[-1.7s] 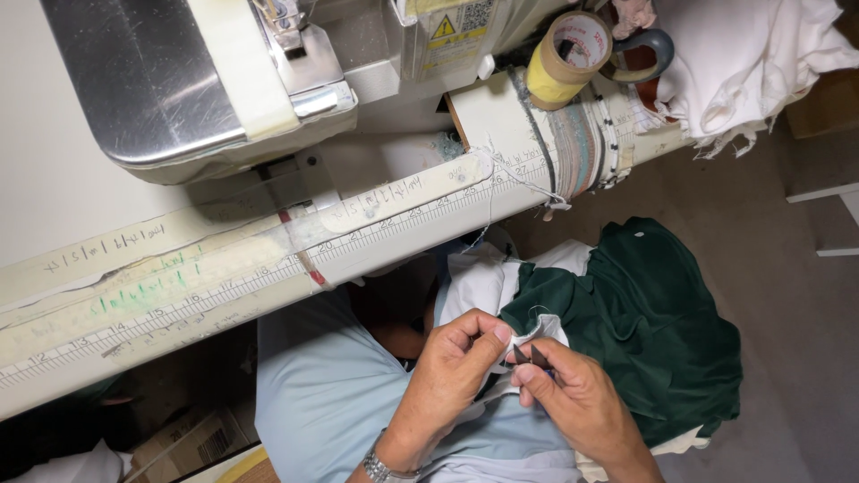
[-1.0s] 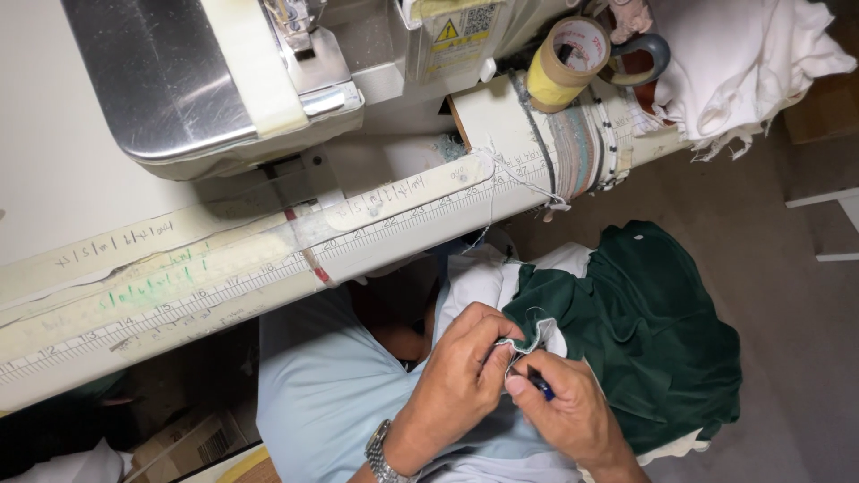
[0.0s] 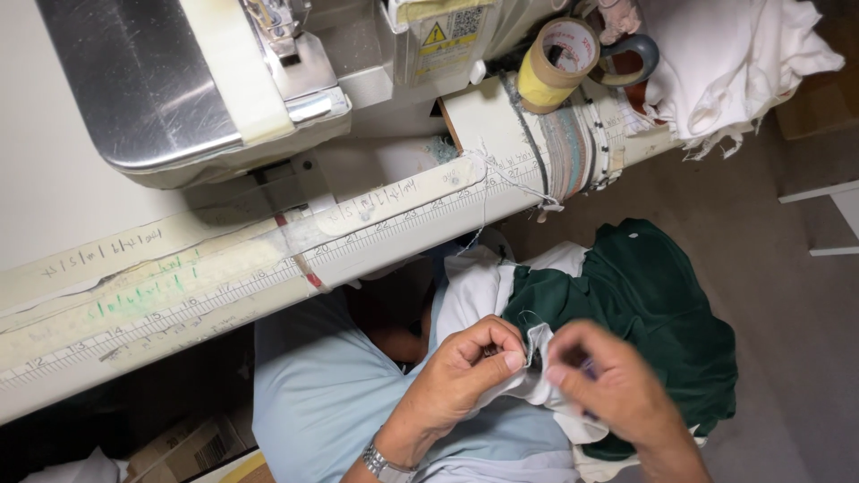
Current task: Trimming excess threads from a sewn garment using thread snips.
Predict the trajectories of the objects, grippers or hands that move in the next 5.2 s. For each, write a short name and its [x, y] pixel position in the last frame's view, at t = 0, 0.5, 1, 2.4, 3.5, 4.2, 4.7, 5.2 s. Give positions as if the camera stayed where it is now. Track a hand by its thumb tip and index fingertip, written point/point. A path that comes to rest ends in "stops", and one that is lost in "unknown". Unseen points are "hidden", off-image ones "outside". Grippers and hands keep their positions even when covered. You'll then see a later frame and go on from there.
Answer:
green and white shirt: [558, 306] [558, 307] [566, 312] [553, 319] [586, 320] [570, 315] [560, 310] [560, 308]
blue-handled thread snips: [585, 368] [545, 353] [547, 361] [665, 330] [635, 384] [541, 382] [547, 372] [547, 372]
left hand: [520, 356]/[518, 361] [506, 400]/[501, 406] [503, 408]/[484, 405] [430, 328]/[430, 334] [577, 367]/[566, 378] [520, 334]/[523, 344] stops
right hand: [542, 381]/[544, 365] [525, 364]/[521, 359] [517, 388]/[521, 375] [644, 298]/[632, 295] [592, 378]/[586, 383] [532, 364]/[520, 360] stops

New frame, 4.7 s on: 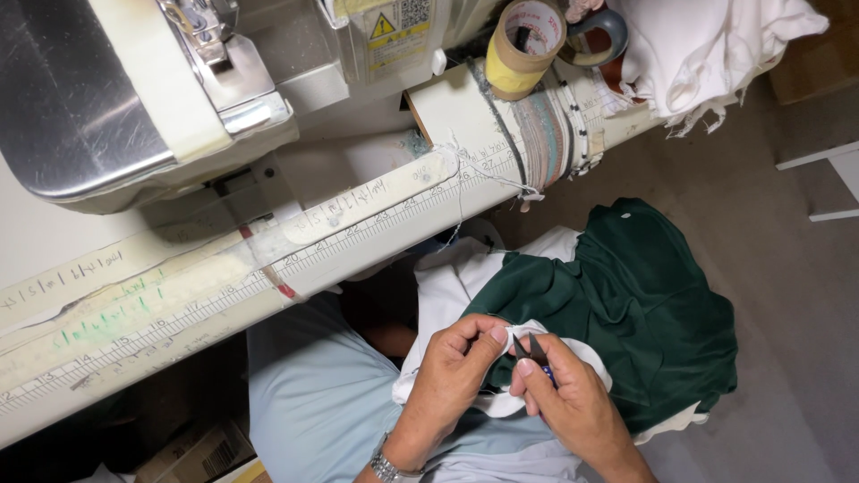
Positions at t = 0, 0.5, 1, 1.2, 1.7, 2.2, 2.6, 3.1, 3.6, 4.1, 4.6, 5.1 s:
blue-handled thread snips: [541, 366] [541, 366] [542, 368] [537, 368] [546, 371] [545, 371] [543, 371] [526, 359] [592, 349] [576, 379] [541, 370] [543, 370]
left hand: [503, 328]/[513, 344] [505, 331]/[513, 342] [505, 337]/[513, 347] [504, 337]/[511, 347] [503, 331]/[512, 347] [505, 334]/[514, 345] [505, 335]/[512, 347] [503, 336]/[507, 348] [507, 347]/[513, 345] [500, 332]/[507, 336] stops
right hand: [524, 362]/[512, 355] [525, 361]/[512, 352] [522, 363]/[510, 353] [518, 362]/[519, 352] [524, 366]/[522, 356] [523, 366]/[517, 355] [522, 365]/[520, 362] [516, 358]/[514, 360] [550, 346]/[552, 332] [565, 350]/[547, 342] [521, 363]/[507, 357] [524, 363]/[512, 360]

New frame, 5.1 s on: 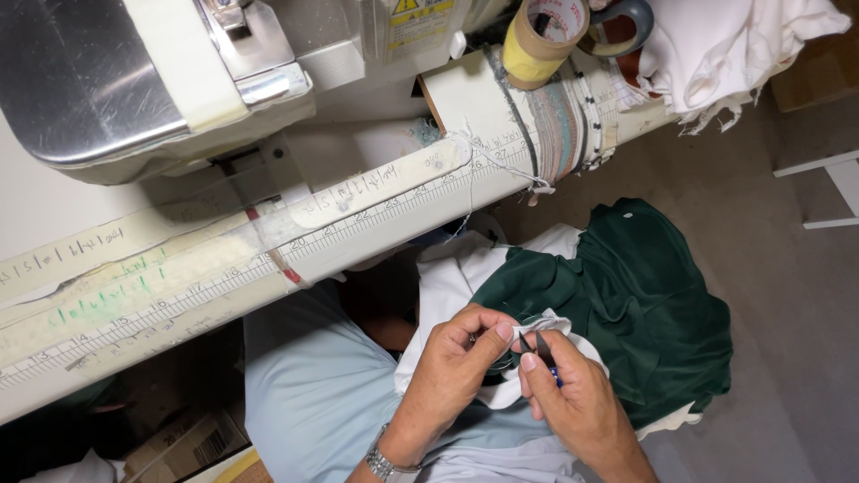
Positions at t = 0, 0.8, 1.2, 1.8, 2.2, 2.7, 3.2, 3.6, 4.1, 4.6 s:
green and white shirt: [548, 298] [546, 297] [544, 295] [551, 300] [552, 297] [554, 294] [555, 294] [551, 295] [550, 292] [565, 290]
blue-handled thread snips: [548, 366] [542, 366] [544, 362] [567, 389] [565, 387] [571, 359] [559, 344] [555, 342] [549, 340] [561, 348]
left hand: [510, 325]/[517, 342] [507, 325]/[511, 343] [512, 337]/[517, 335] [532, 351]/[544, 343] [532, 349]/[534, 352] [530, 356]/[530, 364] [525, 411]/[497, 412] [507, 416]/[491, 421] [483, 432]/[486, 452] [522, 352]/[534, 363]
right hand: [529, 359]/[516, 356] [521, 359]/[521, 362] [522, 353]/[528, 366] [558, 359]/[548, 377] [554, 361]/[547, 377] [539, 371]/[546, 311] [548, 354]/[538, 349] [523, 373]/[541, 344] [520, 365]/[548, 351] [524, 347]/[510, 325]

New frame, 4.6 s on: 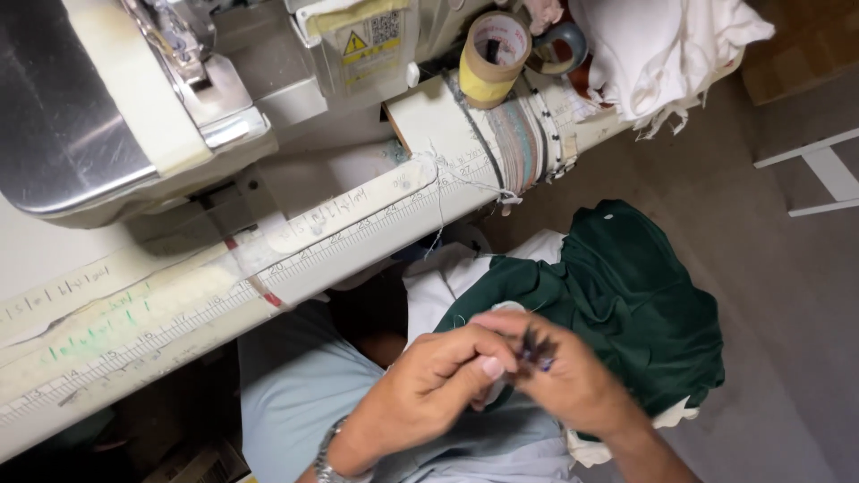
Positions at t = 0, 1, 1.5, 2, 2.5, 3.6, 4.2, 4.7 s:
blue-handled thread snips: [538, 352] [534, 356] [554, 355] [559, 345] [576, 332] [600, 310] [620, 295] [575, 336]
left hand: [490, 357]/[504, 367] [476, 350]/[482, 349] [483, 346]/[481, 355] [493, 350]/[496, 348] [485, 359]/[484, 370] [475, 352]/[474, 361] [486, 347]/[483, 352] [460, 353]/[458, 358]
right hand: [503, 352]/[489, 332] [498, 361]/[513, 371] [552, 314]/[567, 335] [573, 292]/[564, 323] [577, 286]/[576, 316] [621, 254]/[616, 280] [580, 293]/[582, 305] [555, 311]/[567, 340]

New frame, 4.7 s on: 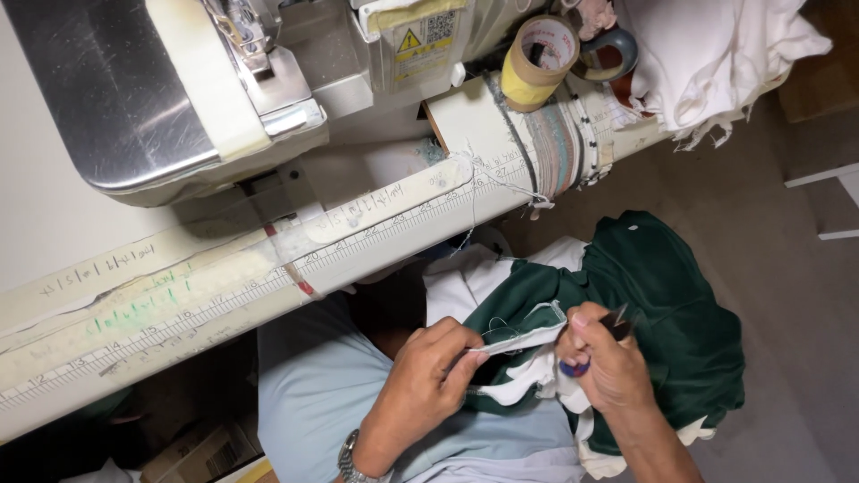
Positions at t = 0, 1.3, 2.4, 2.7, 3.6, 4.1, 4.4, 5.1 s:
blue-handled thread snips: [596, 343] [584, 337] [584, 307] [582, 310] [547, 383] [544, 380] [541, 379] [538, 360]
left hand: [484, 352]/[480, 357] [531, 345]/[516, 358] [495, 346]/[496, 351] [495, 337]/[490, 351] [513, 322]/[520, 345] [511, 321]/[520, 340] [509, 322]/[517, 340] [504, 322]/[509, 341]
right hand: [577, 317]/[588, 347] [567, 305]/[576, 337] [552, 305]/[541, 274] [552, 305]/[548, 307] [528, 361]/[519, 358] [526, 361]/[520, 356] [525, 361]/[518, 356] [515, 354]/[512, 362]

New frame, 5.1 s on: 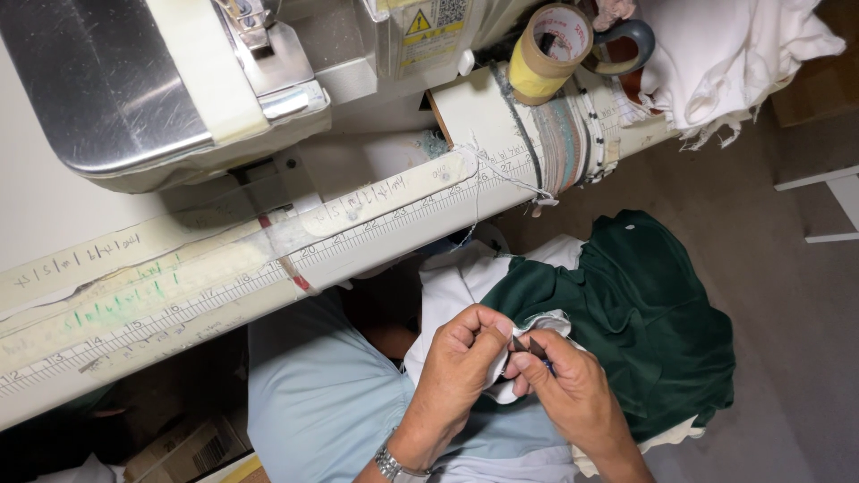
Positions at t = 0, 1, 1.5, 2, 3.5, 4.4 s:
blue-handled thread snips: [540, 360] [556, 382] [551, 391] [558, 347] [543, 342] [562, 325]
left hand: [507, 321]/[512, 340] [523, 347]/[530, 334] [524, 352]/[523, 355] [515, 369]/[518, 379] [474, 401]/[491, 418] [510, 351]/[506, 350]
right hand: [516, 354]/[513, 361] [550, 354]/[542, 371] [535, 367]/[533, 382] [537, 361]/[524, 343] [521, 352]/[523, 349] [537, 324]/[523, 328]

